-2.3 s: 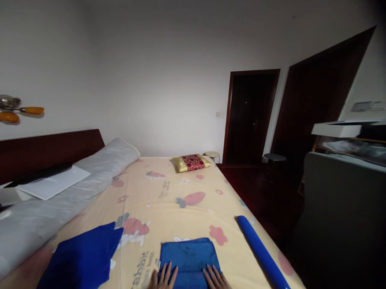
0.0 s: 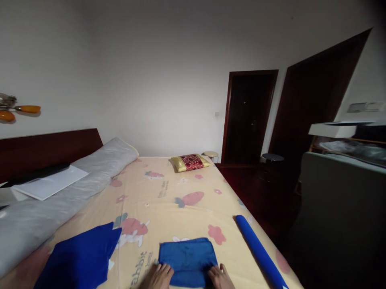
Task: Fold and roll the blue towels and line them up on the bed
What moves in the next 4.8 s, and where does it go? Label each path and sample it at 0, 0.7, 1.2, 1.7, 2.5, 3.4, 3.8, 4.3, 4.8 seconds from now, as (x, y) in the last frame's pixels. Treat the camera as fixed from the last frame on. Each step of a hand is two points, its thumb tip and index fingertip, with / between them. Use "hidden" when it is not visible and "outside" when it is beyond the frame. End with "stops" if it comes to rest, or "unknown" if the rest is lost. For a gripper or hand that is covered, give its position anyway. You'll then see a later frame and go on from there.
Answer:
light blue towel: (188, 261) (187, 271) (188, 271) (187, 268) (188, 267) (187, 277) (187, 279) (187, 276) (188, 280)
left hand: (166, 286)/(174, 276) outside/(183, 280) outside/(182, 278) (164, 280)/(167, 269) outside/(184, 274) outside/(181, 278) outside/(180, 275) outside/(177, 274) (166, 286)/(174, 269)
right hand: (212, 282)/(208, 278) (204, 288)/(196, 278) outside/(198, 276) (215, 288)/(204, 264) outside/(195, 275) outside/(200, 278) outside/(201, 273) outside/(201, 275) (212, 285)/(201, 265)

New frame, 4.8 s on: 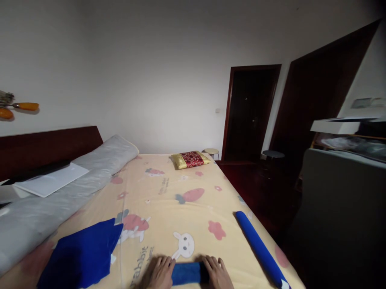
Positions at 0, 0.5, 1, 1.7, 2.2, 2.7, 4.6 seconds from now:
light blue towel: (188, 273) (188, 272) (188, 271) (188, 272) (188, 273) (187, 275) (240, 242)
left hand: (168, 279)/(175, 263) (169, 283)/(184, 264) (164, 284)/(172, 264) (163, 281)/(168, 264) (161, 276)/(169, 266) (160, 277)/(168, 262) unknown
right hand: (212, 278)/(201, 259) (210, 281)/(193, 265) (219, 273)/(203, 258) (216, 275)/(207, 263) (214, 286)/(206, 264) (215, 288)/(203, 264) (241, 218)/(244, 216)

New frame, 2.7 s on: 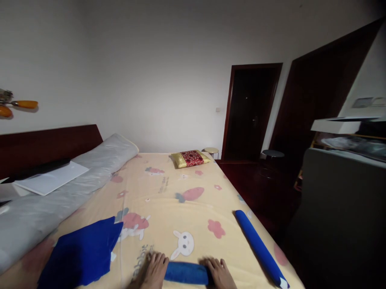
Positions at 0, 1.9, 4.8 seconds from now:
light blue towel: (187, 273) (239, 241) (243, 245)
dark blue towel: (84, 250) (84, 250) (94, 245)
right hand: (214, 286)/(202, 262) (241, 217)/(244, 215) (253, 244)/(257, 256)

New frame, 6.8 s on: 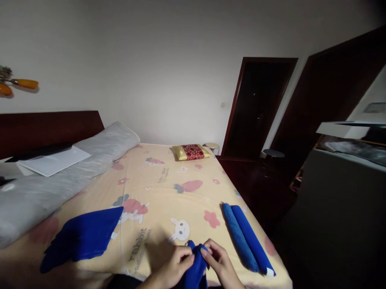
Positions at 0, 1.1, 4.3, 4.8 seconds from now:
dark blue towel: (195, 267) (190, 267) (175, 239) (175, 237)
right hand: (202, 250)/(206, 256) (202, 250)/(208, 254) (240, 230)/(239, 232) (243, 227)/(242, 229)

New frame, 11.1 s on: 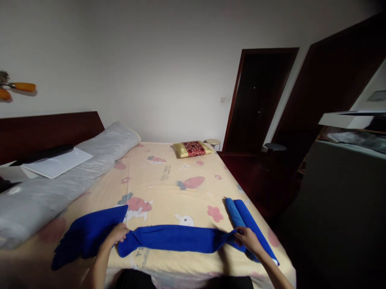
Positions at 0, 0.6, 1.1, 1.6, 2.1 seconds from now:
right hand: (235, 235)/(234, 237) (234, 235)/(233, 237) (235, 235)/(233, 237) (235, 234)/(233, 236) (244, 220)/(243, 221)

